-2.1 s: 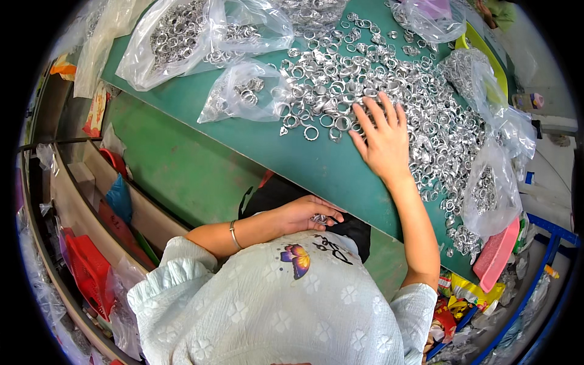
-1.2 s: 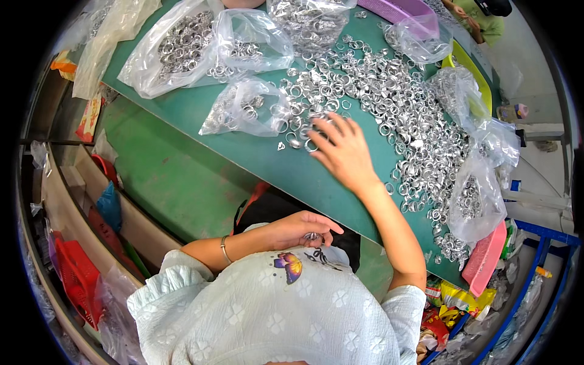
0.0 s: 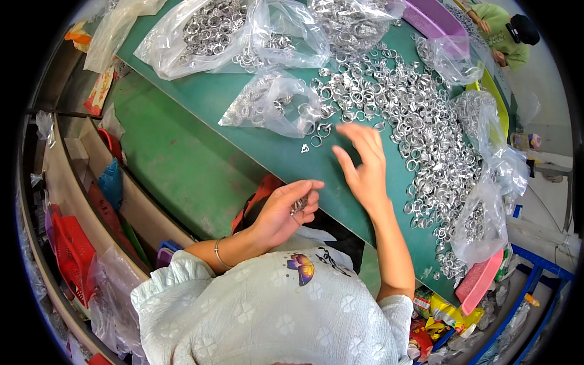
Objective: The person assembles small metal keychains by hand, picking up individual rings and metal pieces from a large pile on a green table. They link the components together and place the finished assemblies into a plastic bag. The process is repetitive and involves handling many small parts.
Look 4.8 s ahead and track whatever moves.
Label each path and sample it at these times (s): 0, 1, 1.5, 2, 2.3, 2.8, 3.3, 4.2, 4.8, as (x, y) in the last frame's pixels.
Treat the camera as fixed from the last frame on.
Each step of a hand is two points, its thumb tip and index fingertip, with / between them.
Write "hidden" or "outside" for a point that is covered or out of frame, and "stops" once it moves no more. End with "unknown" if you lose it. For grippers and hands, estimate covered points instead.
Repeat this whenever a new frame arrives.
small clear plastic bag of rings: (272, 104) (271, 102) (249, 94) (250, 102) stops
small bunch of silver rings: (298, 204) (278, 152) (237, 139) (240, 154) (276, 194) hidden hidden (321, 178) (325, 177)
left hand: (301, 180)/(320, 185) (285, 125)/(297, 128) (241, 112)/(249, 114) (238, 130)/(253, 126) (286, 170)/(294, 164) (306, 149)/(306, 134) (337, 168)/(345, 166) (333, 161)/(343, 162) (334, 160)/(345, 159)
right hand: (328, 159)/(331, 139) (331, 117)/(326, 99) (369, 140)/(364, 128) (313, 113)/(315, 94) (361, 136)/(363, 123) (361, 113)/(365, 104) (342, 85)/(344, 81) (404, 132)/(406, 128) (382, 112)/(384, 104)

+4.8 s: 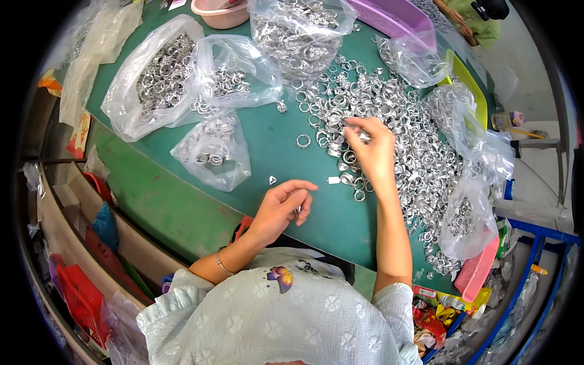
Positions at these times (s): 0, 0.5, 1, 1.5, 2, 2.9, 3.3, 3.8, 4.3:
handful of ornate silver rings: (363, 135) hidden hidden hidden hidden hidden (378, 83) (393, 73) (392, 87)
left hand: (304, 192)/(315, 189) (304, 191)/(317, 187) (306, 190)/(318, 187) (297, 187)/(314, 174) (298, 188)/(314, 176) stops
right hand: (348, 133)/(349, 123) (344, 131)/(339, 119) (365, 116)/(366, 112) (362, 115)/(358, 110) (362, 138)/(360, 131) (340, 80)/(348, 82) (366, 65)/(367, 65) (388, 53)/(378, 58) (374, 83)/(378, 83)

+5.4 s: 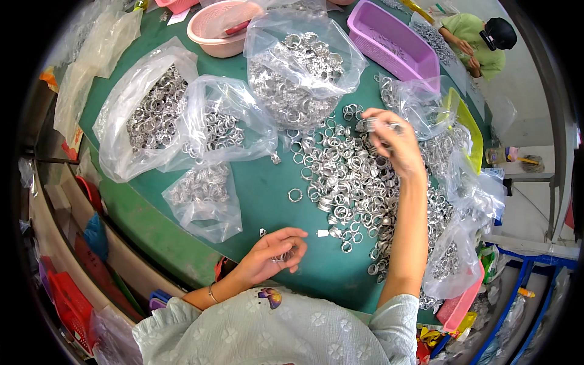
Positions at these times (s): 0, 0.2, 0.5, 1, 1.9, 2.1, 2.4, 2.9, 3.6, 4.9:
small bunch of silver rings: (280, 257) (281, 256) (281, 257) (278, 253) (276, 250) (278, 251) (278, 253) (280, 254) hidden (307, 258)
handful of ornate silver rings: (383, 132) (410, 140) (417, 157) (426, 184) (407, 189) (398, 140) (393, 152) (384, 178) (356, 220) (348, 257)
left hand: (289, 244)/(306, 236) (289, 244)/(307, 235) (289, 244)/(306, 235) (283, 241)/(300, 231) (279, 237)/(297, 224) (281, 238)/(299, 225) (282, 241)/(300, 229) (287, 243)/(305, 232) (297, 243)/(306, 220) (326, 264)/(342, 246)
right hand: (377, 124)/(375, 124) (418, 124)/(409, 115) (367, 135)/(375, 135) (418, 176)/(416, 178) (399, 181)/(396, 174) (384, 135)/(382, 130) (354, 130)/(360, 126) (387, 160)/(373, 167) (342, 226)/(342, 207) (337, 264)/(335, 251)

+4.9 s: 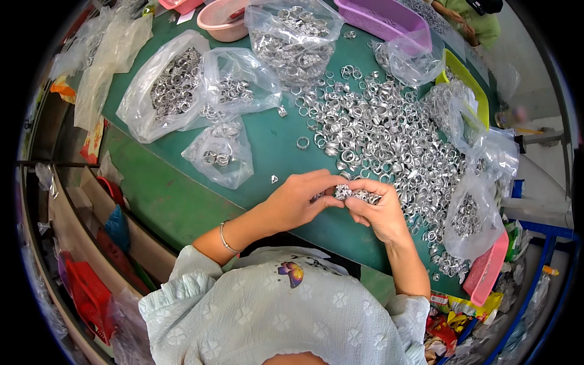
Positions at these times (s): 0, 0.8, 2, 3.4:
small bunch of silver rings: (316, 196) (313, 180) (306, 201) (295, 201)
handful of ornate silver rings: (358, 194) (355, 182) hidden hidden
left hand: (336, 203)/(349, 180) (331, 184)/(334, 166) (321, 197)/(323, 183) (304, 183)/(314, 180)
right hand: (346, 201)/(343, 190) (342, 183)/(342, 177) (232, 62)/(213, 77) (337, 142)/(340, 132)

